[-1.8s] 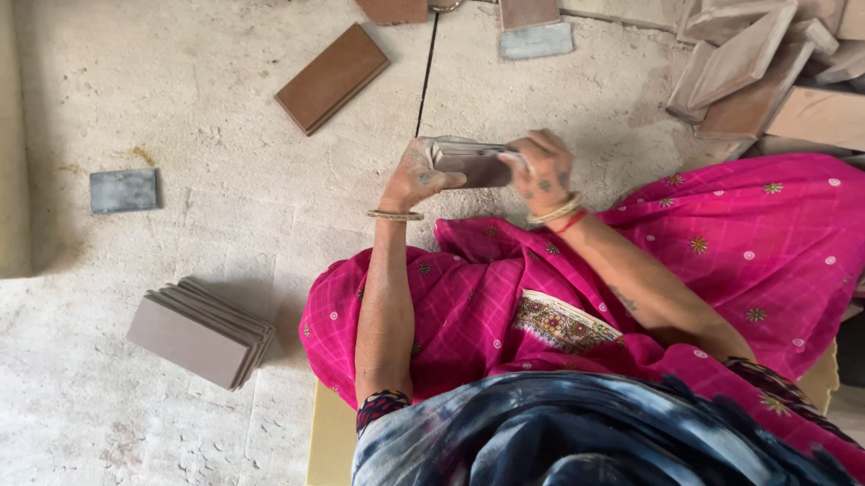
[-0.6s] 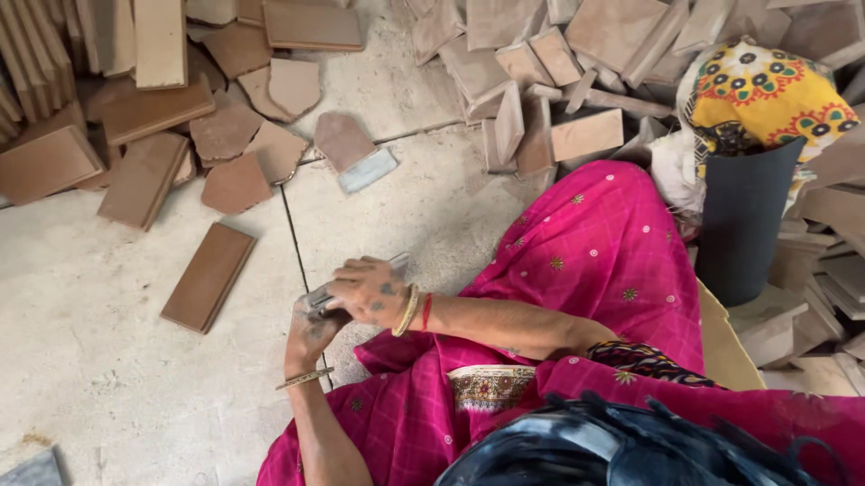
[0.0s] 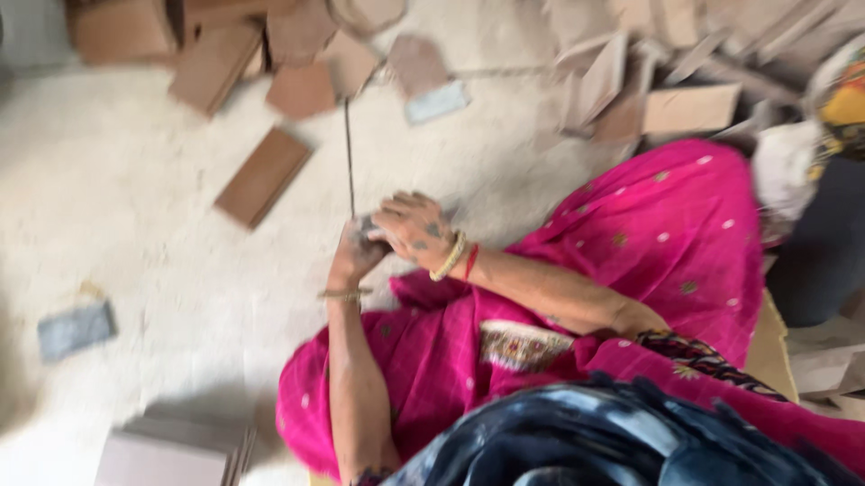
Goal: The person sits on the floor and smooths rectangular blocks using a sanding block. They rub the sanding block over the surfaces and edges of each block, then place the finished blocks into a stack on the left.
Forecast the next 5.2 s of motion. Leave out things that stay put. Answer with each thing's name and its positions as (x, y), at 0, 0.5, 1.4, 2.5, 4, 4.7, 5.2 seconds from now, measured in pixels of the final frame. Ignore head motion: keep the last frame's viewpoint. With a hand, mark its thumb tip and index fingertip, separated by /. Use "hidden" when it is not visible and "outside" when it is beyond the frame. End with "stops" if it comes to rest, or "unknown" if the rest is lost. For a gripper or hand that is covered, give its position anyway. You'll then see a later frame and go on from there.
small bunch of grey-brown rectangular tiles: (395, 229) (410, 222) (409, 218) (411, 216) (404, 223) (412, 218) (403, 221)
folded grey-blue sanding pad: (374, 227) (474, 192) (425, 208) (436, 190) (465, 193) (459, 195) (379, 218)
left hand: (398, 239)/(400, 228) (398, 242)/(389, 215) (406, 237)/(407, 211) (407, 234)/(404, 203) (391, 245)/(381, 222) (401, 237)/(392, 213) (396, 239)/(391, 215)
right hand: (374, 236)/(385, 225) (460, 195)/(470, 190) (436, 209)/(437, 211) (429, 198)/(441, 185) (467, 198)/(475, 193) (474, 194)/(469, 191) (401, 222)/(397, 220)

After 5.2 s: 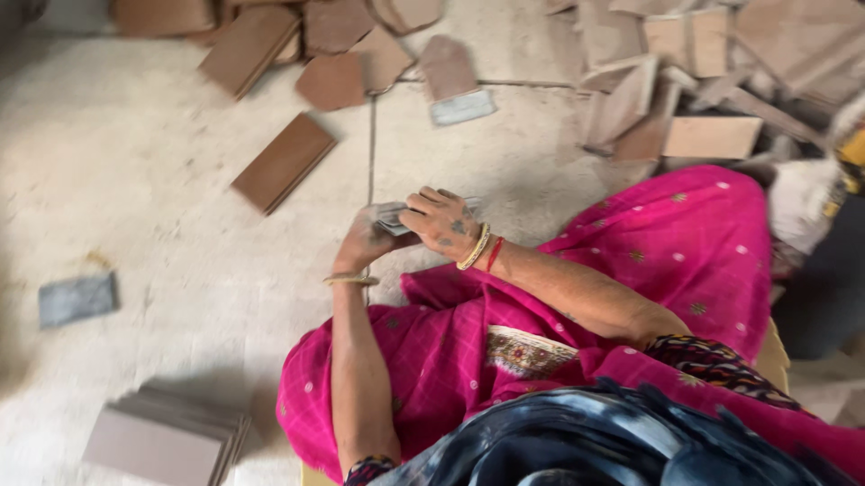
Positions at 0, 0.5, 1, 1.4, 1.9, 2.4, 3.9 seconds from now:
small bunch of grey-brown rectangular tiles: (416, 221) (412, 218) (417, 222) (411, 223) (406, 229) (399, 195) (430, 205)
folded grey-blue sanding pad: (395, 216) (461, 187) (383, 230) (475, 210) (464, 218) (471, 206) (432, 190)
left hand: (408, 239)/(404, 215) (398, 242)/(394, 220) (396, 248)/(393, 226) (397, 242)/(387, 220) (438, 226)/(431, 199) (399, 190)/(385, 180) (441, 200)/(436, 190)
right hand: (416, 222)/(413, 220) (468, 200)/(461, 187) (402, 236)/(376, 216) (492, 219)/(474, 194) (482, 226)/(463, 198) (477, 215)/(468, 193) (455, 185)/(437, 154)

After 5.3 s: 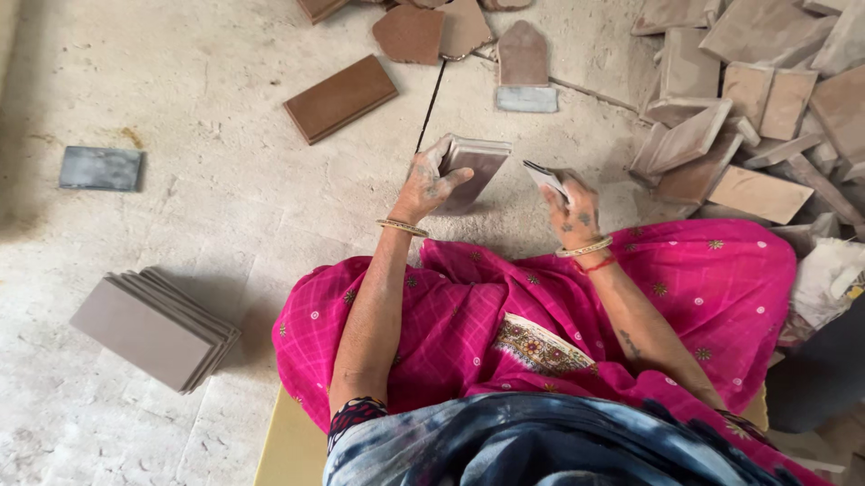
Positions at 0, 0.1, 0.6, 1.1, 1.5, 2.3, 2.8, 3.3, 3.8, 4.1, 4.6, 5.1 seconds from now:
small bunch of grey-brown rectangular tiles: (470, 173) (475, 173) (484, 177) (486, 182) (468, 197) (471, 193) (468, 185) (456, 196) (461, 197) (480, 176) (457, 187) (442, 188)
folded grey-blue sanding pad: (545, 177) (537, 171) (525, 165) (498, 178) (468, 180) (472, 185) (516, 172) (481, 172) (480, 166) (544, 195) (475, 181) (517, 207)
left hand: (477, 172)/(467, 152) (478, 172)/(466, 150) (483, 180)/(474, 152) (497, 187)/(493, 164) (480, 203)/(482, 164) (478, 204)/(475, 179) (475, 190)/(464, 177) (460, 188)/(460, 183) (472, 198)/(469, 185) (479, 177)/(470, 157) (456, 202)/(451, 178) (434, 186)/(425, 160)
right hand: (545, 185)/(548, 176) (538, 177)/(539, 163) (549, 177)/(534, 159) (511, 176)/(507, 169) (490, 196)/(483, 179) (487, 187)/(484, 178) (524, 180)/(521, 161) (475, 174)/(471, 151) (490, 182)/(482, 148) (540, 200)/(543, 195) (478, 195)/(483, 168) (513, 208)/(518, 210)

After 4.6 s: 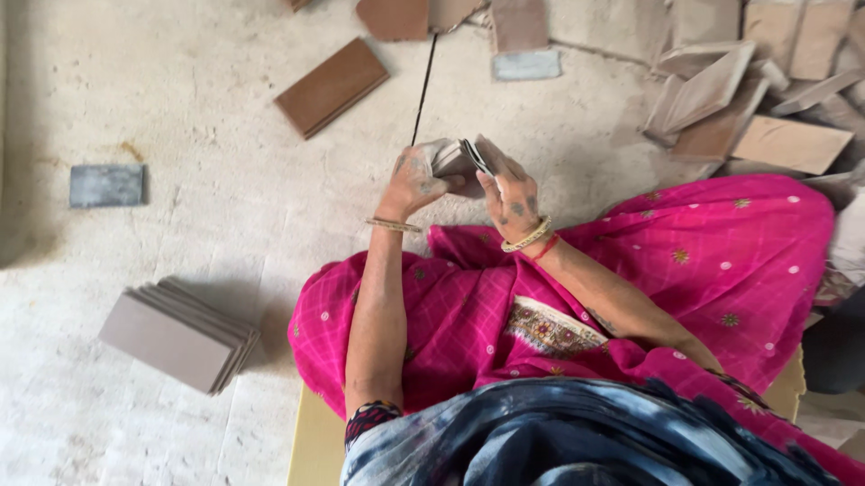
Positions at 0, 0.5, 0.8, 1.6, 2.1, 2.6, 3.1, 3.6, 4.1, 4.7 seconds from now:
small bunch of grey-brown rectangular tiles: (459, 166) (445, 168) (433, 168) (461, 169) (465, 176) (461, 182) (461, 178) (469, 168) (472, 157) (469, 164)
folded grey-blue sanding pad: (477, 158) (526, 179) (550, 165) (527, 171) (488, 135) (478, 143) (475, 147) (450, 166) (433, 191) (450, 148)
left hand: (460, 182)/(452, 156) (436, 167)/(425, 141) (383, 129)/(396, 134) (401, 182)/(422, 167) (402, 189)/(435, 173) (401, 191)/(438, 174) (393, 197)/(434, 166) (391, 198)/(434, 163) (387, 190)/(425, 154) (388, 193)/(428, 157)
right hand: (482, 172)/(484, 143) (522, 181)/(528, 182) (549, 165)/(547, 161) (521, 171)/(528, 168) (479, 155)/(492, 121) (467, 164)/(480, 121) (471, 168)/(477, 131) (456, 198)/(452, 152) (451, 230)/(431, 181) (453, 180)/(451, 140)

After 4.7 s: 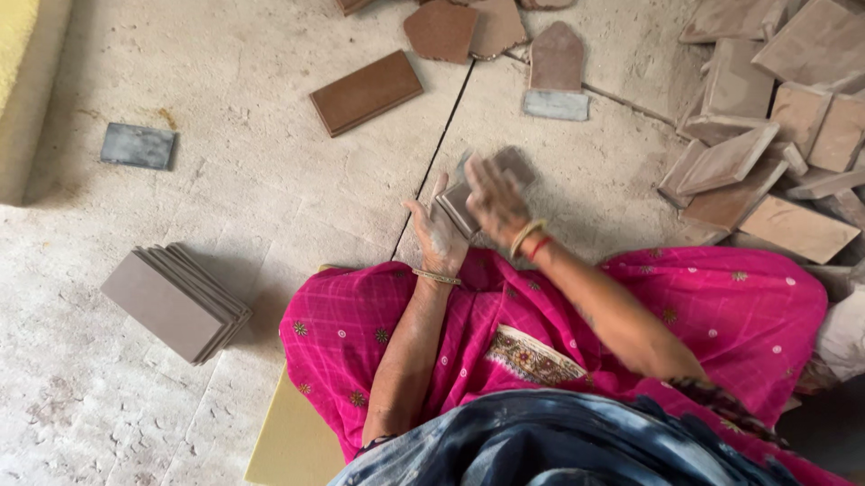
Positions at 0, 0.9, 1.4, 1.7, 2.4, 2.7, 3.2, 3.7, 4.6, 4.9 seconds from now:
small bunch of grey-brown rectangular tiles: (484, 189) (486, 187) (488, 188) (479, 193) (395, 152) (279, 228) (164, 292) (167, 292) (146, 289) (146, 289)
folded grey-blue sanding pad: (469, 170) (450, 233) (450, 231) (488, 165) (523, 162) stops
left hand: (401, 202)/(446, 174) (405, 203)/(441, 179) (404, 202)/(442, 180) (403, 206)/(443, 187) (340, 205)/(357, 182) (286, 276)/(269, 254) (203, 312)/(181, 321) (256, 276)/(168, 310) (282, 309)/(245, 313) (271, 324)/(250, 320)
right hand: (466, 202)/(471, 162) (468, 258)/(464, 211) (457, 258)/(460, 209) (471, 198)/(481, 154) (510, 205)/(525, 166) (515, 194)/(530, 154) (518, 191)/(529, 152) (518, 191)/(531, 152) (509, 199)/(522, 160) (508, 206)/(520, 169)

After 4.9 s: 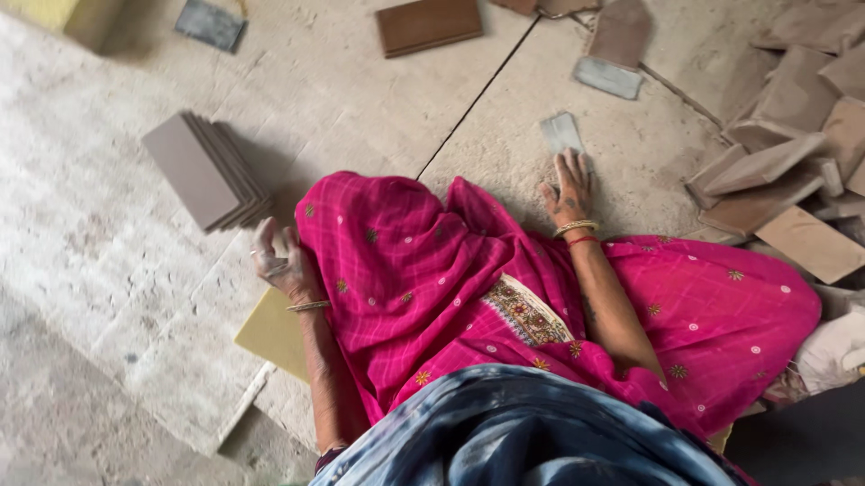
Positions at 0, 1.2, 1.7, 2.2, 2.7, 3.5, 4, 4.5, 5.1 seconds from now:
brown rectangular tile: (428, 23) (428, 23) (428, 23) (428, 23) (428, 23) (428, 23) (421, 13) (448, 21) (451, 34)
left hand: (289, 230)/(271, 221) (467, 185)/(477, 179) (495, 207)/(475, 197) (499, 201)/(490, 197) (498, 209)/(493, 205) (511, 178)/(505, 172) (433, 45)/(385, 18) (477, 78)/(463, 68) (484, 101)/(478, 74)
right hand: (536, 179)/(557, 147) (528, 182)/(539, 156) (517, 189)/(514, 181) (519, 209)/(517, 199) (516, 214)/(518, 214) (518, 224)/(520, 219) (528, 234)/(528, 235) (527, 233)/(534, 240) outside

